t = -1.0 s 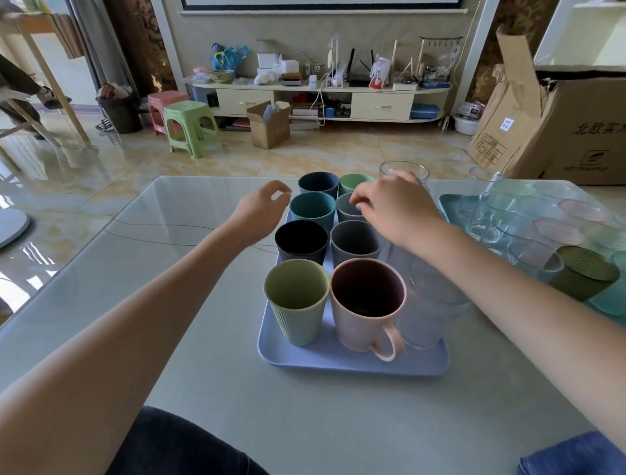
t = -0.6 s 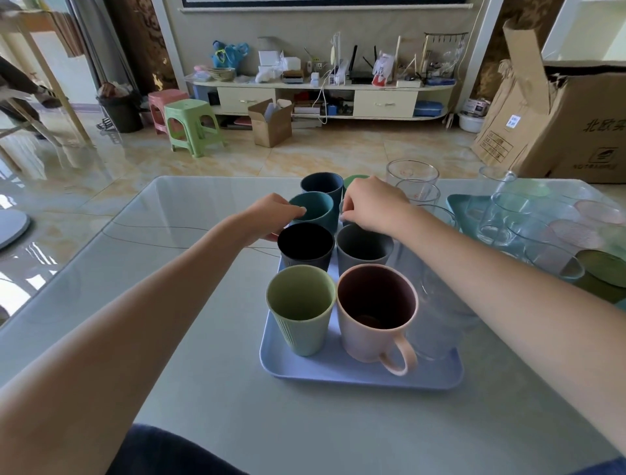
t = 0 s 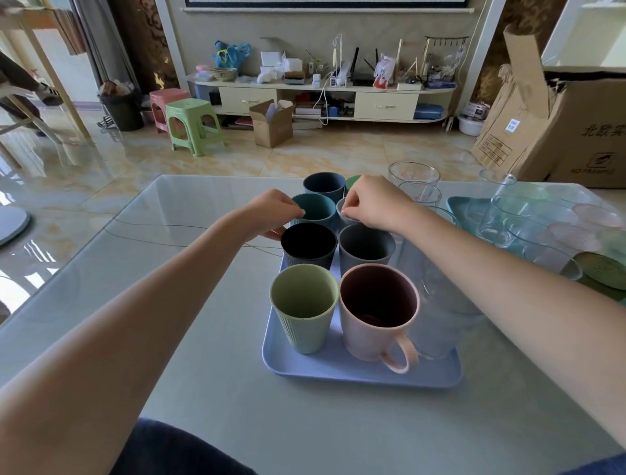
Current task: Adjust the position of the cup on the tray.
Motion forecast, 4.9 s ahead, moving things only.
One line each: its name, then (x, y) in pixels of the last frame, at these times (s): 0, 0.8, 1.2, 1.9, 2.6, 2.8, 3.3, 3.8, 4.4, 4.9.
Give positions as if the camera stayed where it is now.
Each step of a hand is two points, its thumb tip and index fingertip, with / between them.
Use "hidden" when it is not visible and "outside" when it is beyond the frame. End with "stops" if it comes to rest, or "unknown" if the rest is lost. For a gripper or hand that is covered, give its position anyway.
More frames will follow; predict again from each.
light gray cup: (348, 214) (361, 213) stops
pink-tinted clear glass: (413, 182) (413, 182) (413, 182) (413, 182) (413, 182) (413, 182) (413, 182) (407, 191) (403, 190) (402, 189)
left hand: (300, 208)/(301, 209) (307, 185)/(303, 191) (291, 183)/(295, 183) (298, 184)/(300, 187) (297, 186)/(298, 192) (296, 180)/(298, 190) (266, 211)/(268, 213) (283, 256)/(290, 251) (283, 265)/(287, 253) (285, 266)/(288, 252)
right hand: (345, 210)/(342, 214) (347, 194)/(354, 192) (344, 193)/(347, 188) (342, 194)/(345, 190) (339, 192)/(341, 190) (344, 175)/(347, 180) (418, 164)/(417, 169) (410, 172)/(412, 180) (409, 174)/(413, 174) (414, 173)/(419, 169)

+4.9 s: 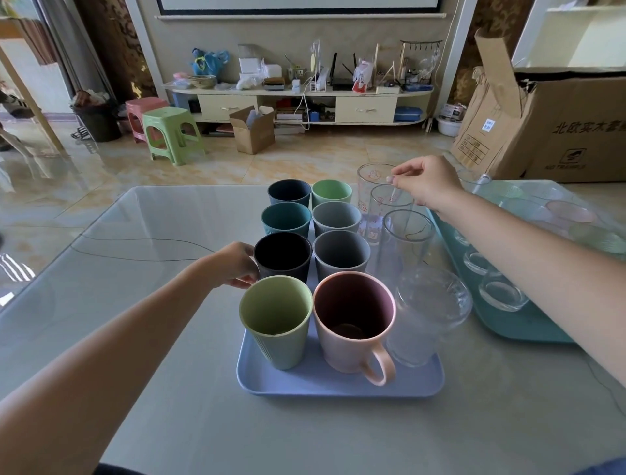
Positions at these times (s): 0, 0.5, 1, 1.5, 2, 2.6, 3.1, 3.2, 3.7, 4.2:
lavender plastic tray: (338, 326) (338, 326) (338, 326) (338, 326) (338, 326) (338, 326) (338, 326) (338, 326) (337, 323) (367, 301)
teal ribbed cup: (287, 220) (287, 220) (287, 220) (287, 220) (287, 220) (287, 220) (287, 220) (287, 220) (287, 220) (317, 207)
light gray cup: (336, 218) (336, 218) (336, 218) (336, 218) (336, 218) (336, 218) (336, 218) (336, 218) (336, 218) (364, 207)
dark blue cup: (290, 193) (290, 193) (290, 193) (290, 193) (290, 193) (290, 193) (290, 193) (290, 193) (290, 193) (319, 182)
mint green cup: (332, 192) (332, 192) (332, 192) (332, 192) (332, 192) (332, 192) (332, 192) (332, 192) (332, 192) (360, 182)
pink-tinted clear glass: (375, 193) (383, 192) (383, 192) (383, 192) (383, 192) (383, 192) (383, 192) (383, 192) (383, 192) (412, 180)
olive green ribbed cup: (277, 320) (277, 320) (277, 320) (277, 320) (275, 322) (274, 320) (274, 315) (274, 315) (274, 315) (308, 294)
wide frosted clear cup: (425, 314) (425, 314) (425, 314) (425, 314) (418, 316) (413, 314) (413, 312) (413, 312) (413, 312) (442, 294)
left hand: (261, 276)/(265, 262) (258, 286)/(263, 263) (259, 286)/(269, 280) (254, 260)/(257, 288) (261, 285)/(265, 290) (256, 283)/(262, 289) (227, 314)/(224, 315) (236, 324)/(230, 327) (247, 334)/(252, 329) (280, 312)/(285, 305)
right hand: (387, 176)/(392, 172) (399, 195)/(405, 205) (380, 230)/(405, 227) (409, 300)/(428, 265) (436, 288)/(421, 275) (450, 290)/(422, 279) (464, 326)/(461, 340) (448, 345)/(453, 364) (440, 361)/(446, 376) (464, 341)/(471, 354)

